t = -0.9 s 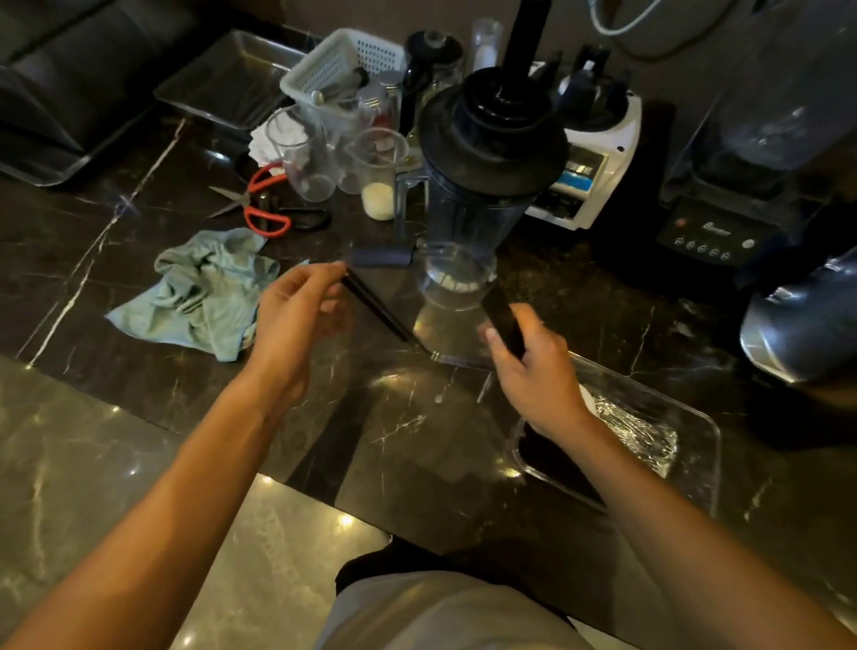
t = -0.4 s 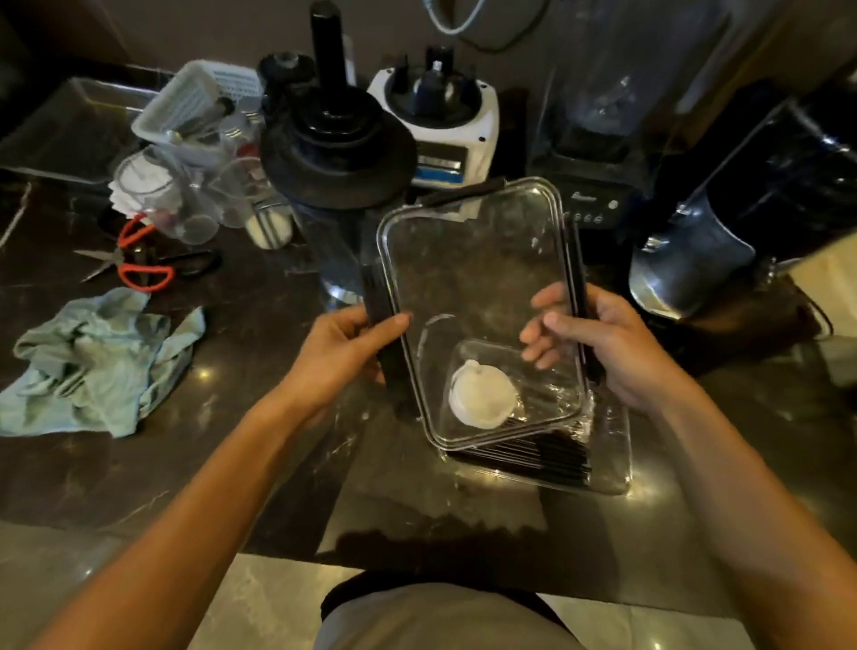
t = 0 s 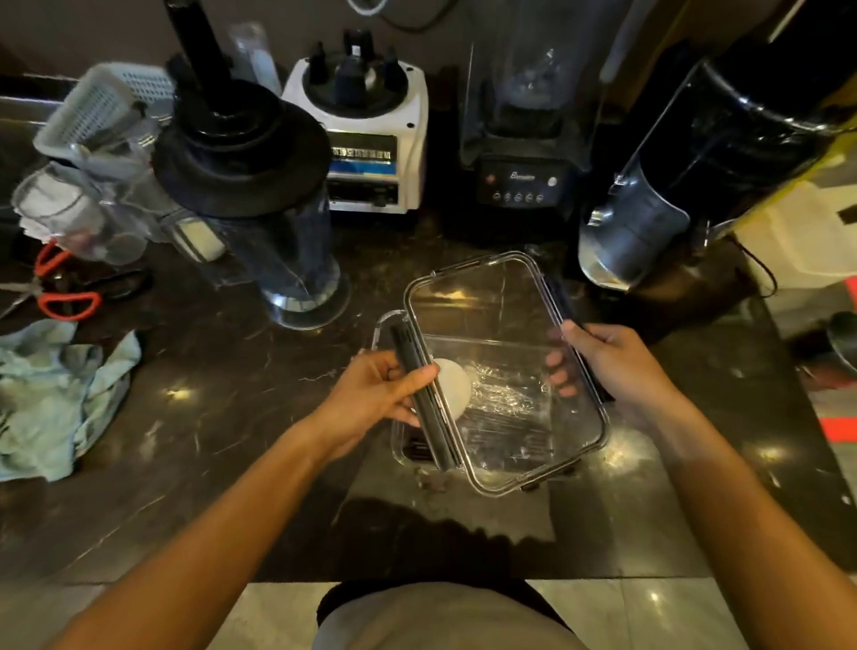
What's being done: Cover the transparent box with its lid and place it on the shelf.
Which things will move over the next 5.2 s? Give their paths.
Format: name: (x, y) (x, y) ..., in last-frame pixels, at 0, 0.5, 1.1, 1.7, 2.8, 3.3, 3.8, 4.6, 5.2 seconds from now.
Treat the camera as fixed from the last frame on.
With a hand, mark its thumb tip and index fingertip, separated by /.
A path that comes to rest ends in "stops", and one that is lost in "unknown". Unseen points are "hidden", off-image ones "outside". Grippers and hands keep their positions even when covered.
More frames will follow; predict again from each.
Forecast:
clear lid with black clips: (502, 373) (560, 223) (499, 373) (490, 403) (488, 401) (489, 405) (491, 390) (489, 367) (524, 303)
transparent box of straws and cup lids: (475, 410) (475, 410) (475, 410) (475, 410) (475, 410) (475, 410) (475, 410) (489, 376) (520, 327)
left hand: (428, 373)/(434, 370) (427, 203)/(472, 241) (432, 371)/(435, 349) (406, 384)/(401, 384) (477, 365)/(474, 330) (508, 365)/(492, 332) (507, 350)/(492, 323) (420, 379)/(413, 379) (433, 319)/(439, 304)
right hand: (562, 325)/(547, 340) (617, 258)/(601, 246) (577, 395)/(603, 379) (588, 408)/(590, 421) (531, 470)/(562, 427) (526, 504)/(557, 442) (527, 477)/(559, 429) (569, 402)/(566, 398) (618, 352)/(609, 340)

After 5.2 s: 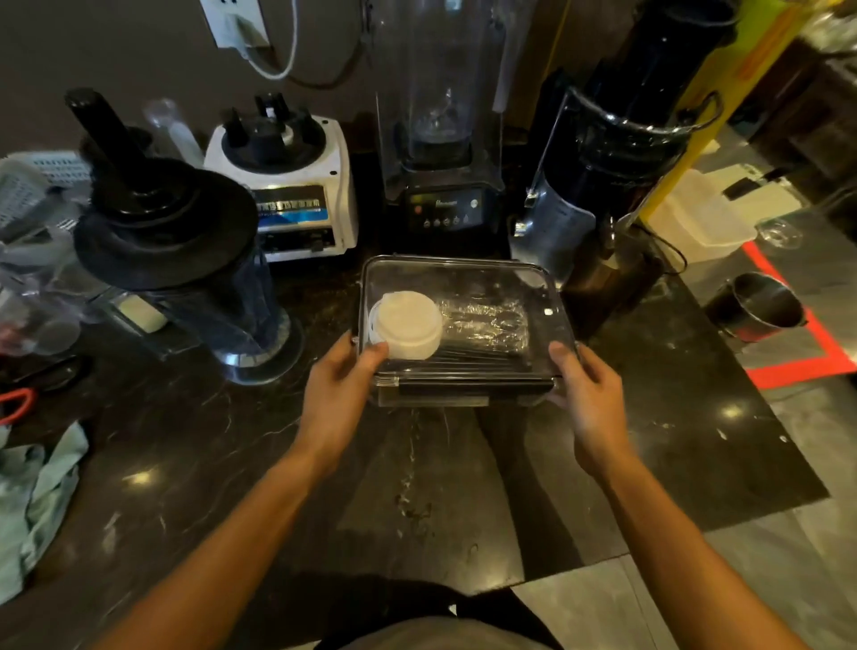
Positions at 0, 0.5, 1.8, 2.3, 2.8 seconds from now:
clear lid with black clips: (462, 318) (545, 143) hidden hidden hidden
transparent box of straws and cup lids: (462, 340) (547, 205) hidden hidden outside
left hand: (380, 348)/(385, 333) (374, 174)/(406, 184) unknown
right hand: (554, 346)/(545, 337) (729, 174)/(677, 212) unknown

